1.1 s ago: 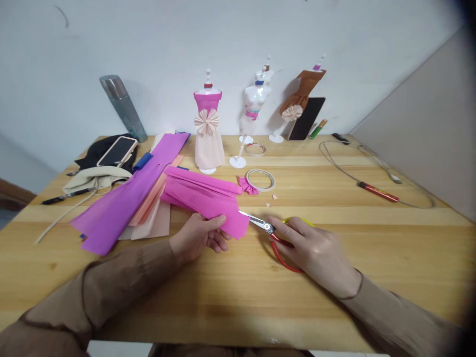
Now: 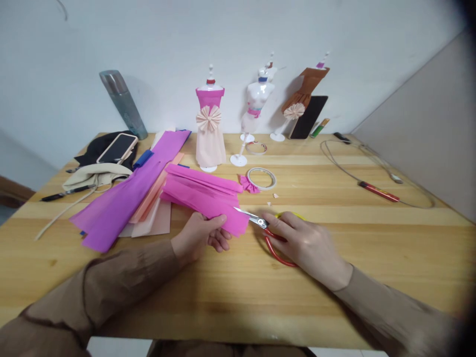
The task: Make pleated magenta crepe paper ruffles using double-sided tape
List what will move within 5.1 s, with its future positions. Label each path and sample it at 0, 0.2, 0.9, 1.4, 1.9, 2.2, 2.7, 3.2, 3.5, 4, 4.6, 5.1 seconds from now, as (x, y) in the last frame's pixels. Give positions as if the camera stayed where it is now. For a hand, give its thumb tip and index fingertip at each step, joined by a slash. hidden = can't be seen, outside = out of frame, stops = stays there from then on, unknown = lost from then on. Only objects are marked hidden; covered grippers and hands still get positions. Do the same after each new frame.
scissors with red and yellow handles: (271, 228) (271, 228) (270, 226) (265, 224) stops
left hand: (233, 215)/(229, 235) (233, 215)/(229, 235) (231, 215)/(229, 231) (233, 217)/(231, 232) (233, 217)/(231, 232) (235, 218)/(231, 234) (234, 219)/(232, 233) (226, 212)/(230, 229) (225, 211)/(223, 219) (228, 217)/(222, 229) stops
right hand: (268, 227)/(261, 216) (269, 227)/(262, 216) (269, 226)/(259, 214) (263, 225)/(253, 210) (262, 224)/(251, 212) (263, 224)/(252, 210) (262, 225)/(249, 211) (264, 223)/(254, 212) stops

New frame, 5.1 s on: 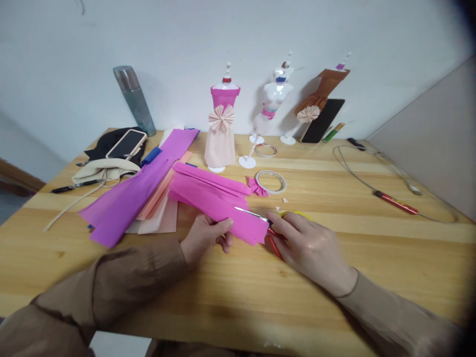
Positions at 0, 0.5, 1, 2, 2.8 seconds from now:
scissors with red and yellow handles: (274, 227) (283, 218) (282, 215) (284, 213) (278, 209)
left hand: (239, 221)/(232, 234) (235, 210)/(227, 257) (202, 194)/(204, 160) (215, 199)/(210, 206) (199, 197)/(201, 209)
right hand: (273, 229)/(266, 217) (280, 218)/(273, 207) (277, 216)/(271, 204) (283, 215)/(272, 204) (275, 210)/(268, 201)

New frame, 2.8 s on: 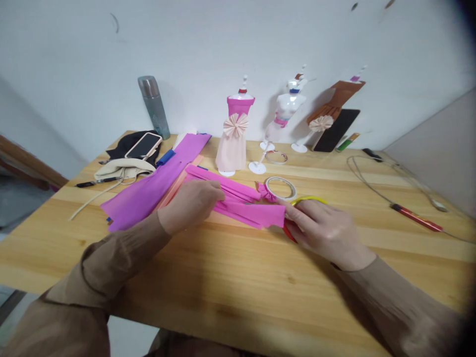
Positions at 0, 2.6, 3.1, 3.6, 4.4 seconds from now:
scissors with red and yellow handles: (289, 214) (295, 226) (287, 223) (286, 222) (289, 221)
magenta crepe paper sheet: (234, 208) (230, 218) (231, 218) (232, 218) (236, 214)
left hand: (211, 197)/(213, 209) (232, 212)/(218, 217) (233, 213)/(216, 218) (234, 213)/(220, 219) (212, 210)/(220, 193)
right hand: (286, 214)/(279, 205) (288, 242)/(272, 238) (282, 237)/(269, 236) (280, 235)/(271, 236) (283, 233)/(286, 237)

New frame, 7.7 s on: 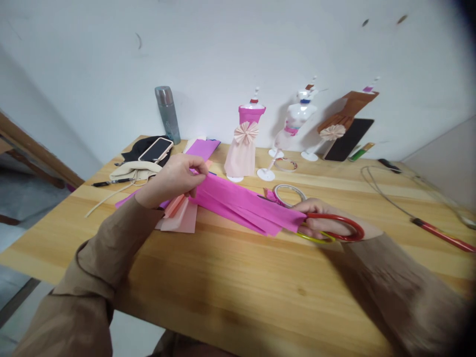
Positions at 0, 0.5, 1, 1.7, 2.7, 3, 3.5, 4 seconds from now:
magenta crepe paper sheet: (245, 203) (245, 205) (246, 204) (245, 206) (244, 210) (245, 210) (247, 211) (249, 212)
left hand: (202, 181)/(206, 182) (209, 183)/(214, 174) (212, 183)/(210, 187) (216, 188)/(210, 189) (217, 192)/(220, 190) (218, 190)/(226, 187) (227, 199)/(229, 195) (231, 195)/(234, 197)
right hand: (305, 224)/(299, 235) (302, 225)/(293, 234) (304, 225)/(293, 235) (303, 227)/(293, 234) (302, 229)/(284, 235) (301, 231)/(285, 237) (301, 231)/(294, 239) (299, 233)/(285, 236)

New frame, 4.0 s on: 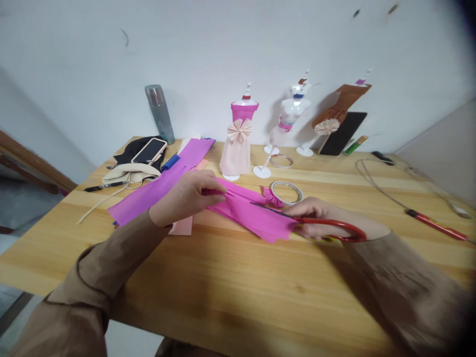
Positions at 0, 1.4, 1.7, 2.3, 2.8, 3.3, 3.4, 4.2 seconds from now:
scissors with red and yellow handles: (306, 221) (320, 230) (320, 231) (317, 231) (314, 233) (312, 235) stops
magenta crepe paper sheet: (244, 212) (250, 217) (249, 218) (247, 220) (246, 224) (248, 228) stops
left hand: (224, 195)/(228, 198) (231, 200)/(231, 207) (231, 201)/(233, 207) (229, 204)/(226, 213) (235, 215)/(235, 216) (238, 219)/(239, 221) (237, 218)/(239, 220) (241, 224)/(236, 225)
right hand: (295, 231)/(281, 235) (313, 245)/(299, 243) (317, 249)/(296, 242) (312, 249)/(290, 240) (308, 247)/(293, 247) (307, 250)/(295, 250) (307, 250)/(295, 250) (327, 263)/(287, 246)

